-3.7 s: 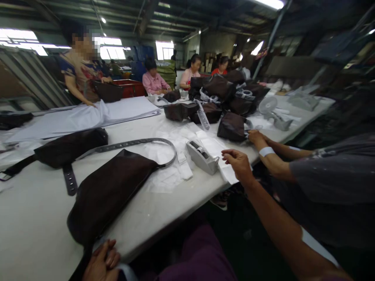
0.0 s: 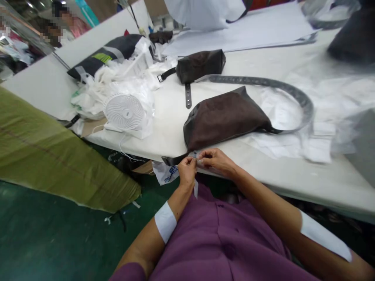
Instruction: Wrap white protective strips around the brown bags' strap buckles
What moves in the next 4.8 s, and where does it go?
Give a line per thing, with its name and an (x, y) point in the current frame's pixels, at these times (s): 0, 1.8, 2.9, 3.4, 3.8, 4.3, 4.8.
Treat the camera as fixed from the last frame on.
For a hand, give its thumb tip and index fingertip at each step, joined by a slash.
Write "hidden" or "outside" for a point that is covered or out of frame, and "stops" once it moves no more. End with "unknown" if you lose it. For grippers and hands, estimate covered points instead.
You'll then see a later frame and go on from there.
translucent white protective strip: (196, 181) (200, 187) (198, 189) (197, 189) (199, 190) (200, 186) (199, 184)
right hand: (203, 162)/(199, 160) (194, 162)/(194, 160) (193, 161)/(194, 157) (192, 161)/(193, 158) (195, 158)/(196, 156) stops

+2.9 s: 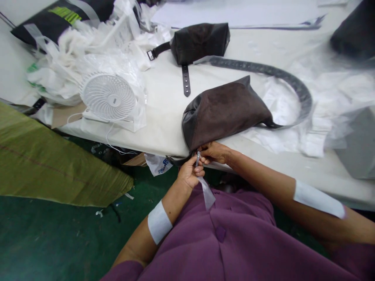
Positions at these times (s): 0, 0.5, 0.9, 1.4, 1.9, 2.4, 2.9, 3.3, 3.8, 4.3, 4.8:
right hand: (197, 158)/(198, 154) (197, 159)/(198, 155) (199, 154)/(200, 153) (199, 153)/(200, 153) (199, 155)/(202, 157) (205, 152)/(206, 153) (208, 155)/(207, 157) (206, 154)/(205, 157) (204, 154)/(202, 154) (196, 152)/(201, 150) (212, 146)/(210, 149)

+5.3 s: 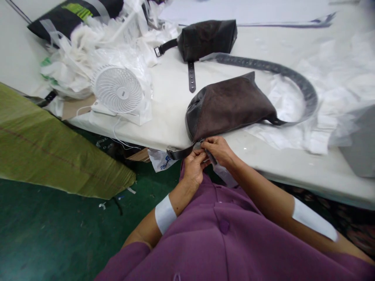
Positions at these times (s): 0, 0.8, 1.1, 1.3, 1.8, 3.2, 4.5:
translucent white protective strip: (220, 169) (240, 162) (240, 162) (240, 161) (241, 162) (245, 169) (213, 180)
left hand: (206, 153)/(203, 154) (203, 150)/(201, 152) (205, 153)/(203, 153) (204, 152)/(205, 153) (204, 153)/(205, 155) (208, 149)/(207, 152) (209, 151)/(211, 147)
right hand: (201, 145)/(204, 149) (208, 146)/(212, 149) (209, 146)/(214, 149) (209, 146)/(214, 149) (209, 146)/(215, 149) (212, 152)/(212, 157) (206, 152)/(208, 159)

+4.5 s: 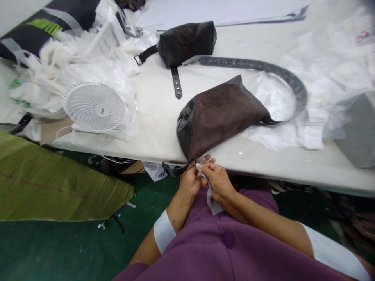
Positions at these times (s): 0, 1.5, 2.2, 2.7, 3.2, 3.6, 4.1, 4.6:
translucent white protective strip: (211, 195) (218, 189) (206, 168) (205, 166) (225, 190) (221, 183) (218, 184) (220, 181)
left hand: (203, 162)/(205, 157) (201, 172)/(197, 172) (211, 173)/(205, 176) (214, 177)/(210, 171) (207, 167)/(202, 167) unknown
right hand: (199, 165)/(202, 171) (205, 166)/(209, 169) (209, 170)/(210, 175) (211, 165)/(208, 167) (210, 168)/(213, 174) (220, 169)/(218, 162) (208, 167)/(208, 168) (208, 166)/(210, 169)

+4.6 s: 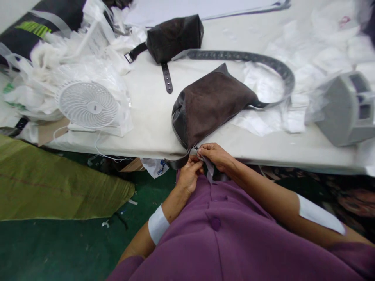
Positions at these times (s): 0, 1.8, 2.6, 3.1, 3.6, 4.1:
translucent white protective strip: (209, 167) (224, 165) (197, 155) (206, 155) (211, 168) (211, 168)
left hand: (202, 163)/(197, 161) (223, 159)/(217, 159) (217, 170)/(214, 168) unknown
right hand: (196, 153)/(198, 156) (249, 176)/(247, 180) (203, 163)/(202, 159) (216, 160)/(212, 159) (287, 156)/(279, 147) (282, 103)/(294, 98)

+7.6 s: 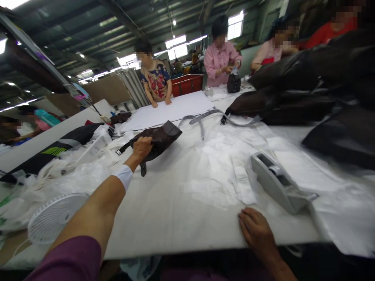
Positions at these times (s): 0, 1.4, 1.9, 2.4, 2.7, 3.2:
brown bag with long strap: (159, 140) hidden (173, 168) (195, 189) (191, 178) (177, 173)
right hand: (240, 221)/(238, 215) (199, 156)/(197, 159) (221, 129)/(219, 134) (227, 161)/(229, 155) (216, 190)/(213, 186) (172, 225)/(176, 226)

